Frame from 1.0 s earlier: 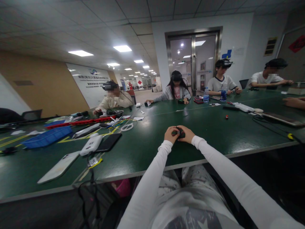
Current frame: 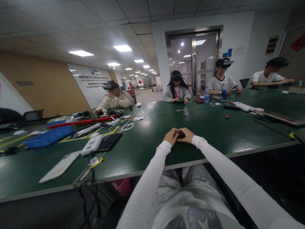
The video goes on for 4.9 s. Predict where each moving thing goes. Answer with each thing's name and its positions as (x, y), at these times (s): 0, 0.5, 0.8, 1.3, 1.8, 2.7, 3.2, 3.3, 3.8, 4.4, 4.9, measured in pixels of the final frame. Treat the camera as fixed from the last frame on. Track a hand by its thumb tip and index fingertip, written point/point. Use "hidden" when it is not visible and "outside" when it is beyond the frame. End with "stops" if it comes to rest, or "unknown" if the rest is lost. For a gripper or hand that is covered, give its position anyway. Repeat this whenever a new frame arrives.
small black USB stick: (176, 132) (140, 138) (128, 142) stops
left hand: (178, 135)/(178, 132) (141, 138)/(141, 135) (127, 142)/(126, 139) (127, 142)/(126, 140) (128, 142)/(127, 141) (127, 142)/(126, 141) (128, 143)/(127, 141) (128, 143)/(128, 140) (128, 143)/(128, 141) (129, 144)/(131, 141) (129, 143)/(131, 141)

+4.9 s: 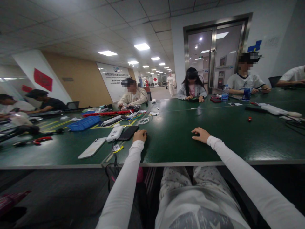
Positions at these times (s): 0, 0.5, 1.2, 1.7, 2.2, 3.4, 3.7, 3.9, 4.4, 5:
small black USB stick: (145, 134) (146, 135) (171, 132) (190, 131) (189, 131) (189, 130) (189, 129) (187, 128) (182, 123) (189, 129)
left hand: (145, 134)/(146, 132) (146, 134)/(147, 134) (171, 131)/(173, 131) (190, 131)/(192, 129) (191, 132)/(192, 130) (191, 132)/(194, 129) (191, 131)/(194, 128) (190, 129)/(192, 126) (184, 124)/(183, 122) (191, 130)/(192, 127)
right hand: (194, 138)/(192, 133) (194, 138)/(192, 133) (193, 137)/(192, 131) (192, 136)/(192, 126) (193, 138)/(192, 126) (193, 137)/(192, 124) (194, 137)/(192, 124) stops

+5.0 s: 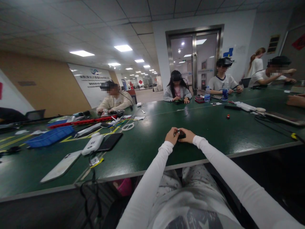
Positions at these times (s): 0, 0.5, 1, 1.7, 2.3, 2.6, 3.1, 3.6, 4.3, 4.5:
small black USB stick: (176, 133) (161, 135) (127, 143) (126, 143) (127, 143) (128, 143) (128, 143) (128, 143) (129, 143) (143, 141)
left hand: (178, 134)/(178, 130) (159, 136)/(160, 133) (125, 141)/(124, 139) (125, 142)/(123, 141) (127, 142)/(125, 142) (127, 142)/(124, 142) (126, 142)/(123, 143) (127, 142)/(124, 143) (132, 142)/(130, 141) (144, 141)/(144, 140)

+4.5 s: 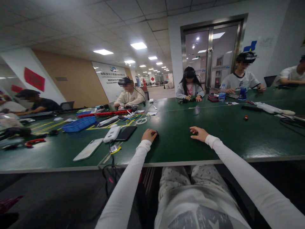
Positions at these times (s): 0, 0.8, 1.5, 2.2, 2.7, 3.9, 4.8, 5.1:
small black USB stick: (155, 134) (187, 132) (187, 131) (186, 130) (176, 122) (144, 133) stops
left hand: (156, 134)/(156, 133) (189, 133)/(189, 131) (190, 133)/(191, 130) (190, 132)/(190, 128) (178, 122)/(176, 121) (146, 133)/(146, 131) stops

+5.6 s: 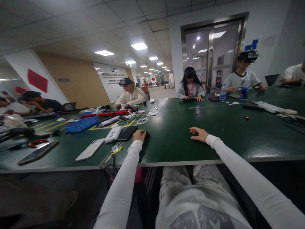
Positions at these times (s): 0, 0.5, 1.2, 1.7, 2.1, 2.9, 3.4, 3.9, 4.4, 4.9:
small black USB stick: (145, 134) (145, 133) (145, 134) (145, 133) (169, 131) (187, 131) (186, 129) (185, 129) (185, 129) (172, 123)
left hand: (145, 133)/(145, 132) (146, 133)/(144, 132) (147, 134)/(145, 133) (148, 135)/(146, 132) (172, 134)/(170, 130) (191, 133)/(191, 130) (191, 131)/(190, 128) (190, 131)/(190, 128) (190, 131)/(189, 126) (174, 123)/(174, 122)
right hand: (192, 138)/(190, 130) (192, 138)/(190, 129) (192, 138)/(190, 130) (192, 138)/(190, 130) (191, 137)/(189, 128) (192, 139)/(190, 126) (192, 137)/(191, 122) (192, 137)/(190, 122) (192, 138)/(191, 125) (191, 139)/(190, 128)

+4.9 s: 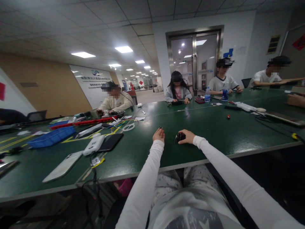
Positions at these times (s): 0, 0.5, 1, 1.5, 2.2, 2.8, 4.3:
small black USB stick: (161, 128) (154, 133) (147, 138) (126, 142) (128, 143) stops
left hand: (162, 129)/(162, 128) (177, 135)/(177, 132) (147, 138)/(147, 135) (124, 142)/(123, 141) (127, 142)/(125, 141) (128, 142)/(127, 141) (128, 142)/(128, 140)
right hand: (180, 144)/(179, 132) (179, 135)/(179, 130) (181, 133)/(180, 130) (181, 135)/(181, 132) stops

